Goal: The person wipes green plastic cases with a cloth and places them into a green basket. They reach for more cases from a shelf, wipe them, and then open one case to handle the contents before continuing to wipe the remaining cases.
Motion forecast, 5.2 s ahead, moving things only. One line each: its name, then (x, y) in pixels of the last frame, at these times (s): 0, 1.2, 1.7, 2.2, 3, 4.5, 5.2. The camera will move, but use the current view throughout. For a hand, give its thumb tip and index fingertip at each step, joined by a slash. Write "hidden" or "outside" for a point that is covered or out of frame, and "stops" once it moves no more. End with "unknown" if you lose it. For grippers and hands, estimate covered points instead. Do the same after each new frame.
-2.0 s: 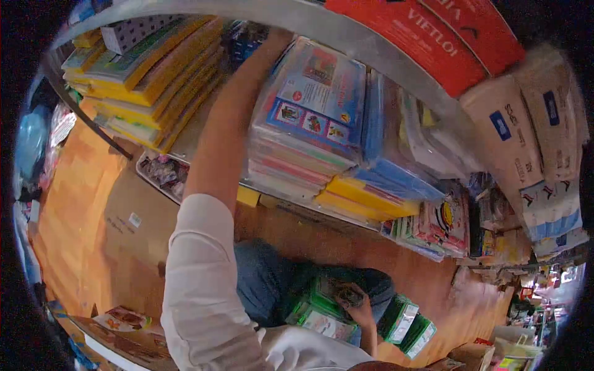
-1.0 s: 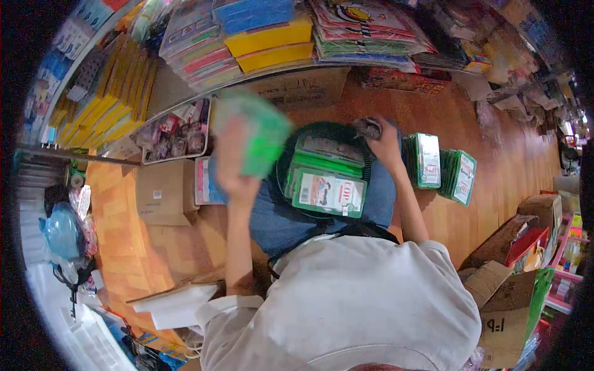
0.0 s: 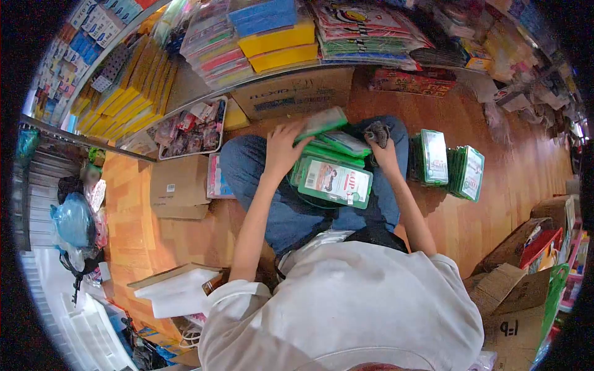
gray cloth: (377, 134) (393, 160) (312, 222) (325, 204) (312, 194) (383, 162) (373, 212)
green plastic case with label: (321, 123) (272, 168) (330, 171) (332, 188) (327, 202) (373, 229) (368, 186)
left hand: (308, 139)/(299, 124) (256, 181)/(267, 174) (291, 194)/(323, 178) (301, 209)/(319, 196) (305, 216)/(315, 201) (373, 194)/(380, 165) (373, 230)/(376, 204)
right hand: (366, 138)/(368, 133) (384, 153)/(383, 149) (312, 231)/(325, 167) (309, 232)/(294, 213) (356, 216)/(353, 182) (384, 178)/(344, 170) (383, 162)/(352, 162)

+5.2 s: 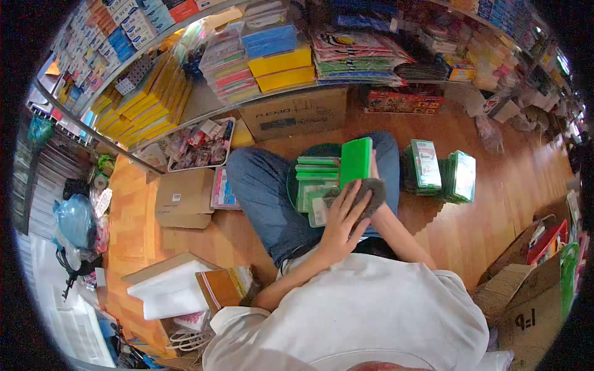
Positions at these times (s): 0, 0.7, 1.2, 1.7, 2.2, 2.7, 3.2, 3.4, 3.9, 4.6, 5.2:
gray cloth: (362, 197) (339, 191) (345, 187) (348, 184) (311, 162) (291, 194) (294, 197) (295, 198) (291, 196) (279, 193) (339, 198)
green plastic case with label: (355, 172) (325, 175) (339, 175) (338, 172) (352, 190) (478, 171) (429, 159) stops
green plastic case with label: (325, 210) (325, 210) (325, 210) (325, 210) (325, 210) (325, 210) (325, 210) (325, 210) (325, 210) (349, 223) (352, 200)
left hand: (364, 216)/(364, 188) (355, 212)/(361, 182) (361, 203)/(365, 174) (367, 202)/(372, 173) (305, 169)/(308, 166) (273, 194)/(269, 189) (277, 196)/(271, 191) (278, 196)/(273, 192) (275, 195)/(271, 193) (261, 193)/(255, 191) (349, 221)/(360, 197)
right hand: (370, 155)/(342, 157) (367, 171)/(341, 167) (366, 176)/(344, 170) (366, 178)/(342, 166) (361, 188)/(350, 168) (485, 167)/(490, 163) (436, 155)/(443, 152) (429, 157)/(441, 152) (374, 161)/(384, 137) (340, 220)/(343, 200) (376, 157)/(343, 158)

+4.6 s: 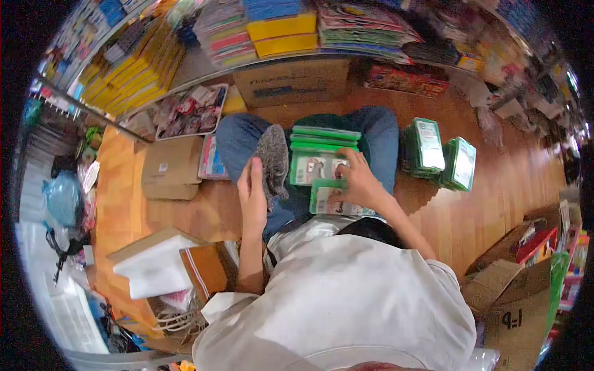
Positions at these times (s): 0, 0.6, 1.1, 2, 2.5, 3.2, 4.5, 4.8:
gray cloth: (272, 163) (339, 172) (366, 181) (363, 159) (294, 161) (344, 134) (345, 147) (333, 152)
green plastic case with label: (342, 199) (346, 176) (362, 157) (360, 165) (337, 141) (344, 159) (333, 154) (357, 145)
left hand: (252, 163)/(246, 160) (348, 199)/(362, 173) (378, 216)/(397, 195) (372, 181)/(383, 154) (323, 172)/(301, 143) (359, 150)/(367, 122) (369, 170)/(381, 142) (356, 168)/(365, 140)
right hand: (336, 196)/(340, 175) (382, 132)/(345, 130) (387, 129)/(362, 117) (389, 136)/(366, 123) (376, 139)/(355, 127) (395, 136)/(344, 128) (401, 143)/(353, 130) (410, 142)/(364, 125)

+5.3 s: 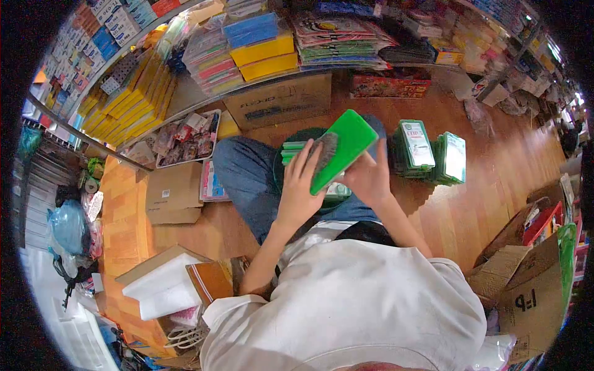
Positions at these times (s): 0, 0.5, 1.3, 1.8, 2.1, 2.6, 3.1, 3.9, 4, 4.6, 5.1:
gray cloth: (323, 153) (318, 218) (262, 166) (258, 180) (257, 181) (311, 195) (309, 192) (279, 188) (280, 188) (270, 187) (238, 182)
green plastic case with label: (338, 151) (320, 153) (312, 189) (315, 200) (316, 201) (338, 150) (333, 150) (419, 140) stops
green plastic case with label: (336, 189) (336, 189) (336, 189) (336, 189) (336, 189) (336, 189) (336, 189) (336, 189) (336, 189) (336, 189) (319, 129)
left hand: (326, 181)/(321, 147) (305, 175)/(314, 169) (280, 176)/(274, 153) (277, 188)/(268, 176) (273, 191)/(265, 175) (342, 211)/(304, 167) (340, 203)/(309, 168) (275, 179)/(270, 171) (275, 179)/(274, 171) (257, 177)/(261, 169) (222, 181)/(224, 171)
right hand: (381, 138)/(341, 132) (341, 160)/(339, 147) (340, 183)/(331, 169) (339, 196)/(329, 185) (336, 199)/(327, 186) (362, 156)/(361, 143) (353, 157)/(351, 142) (434, 137)/(434, 138) (431, 138)/(434, 139) (352, 145)/(356, 117) (351, 136)/(348, 137)

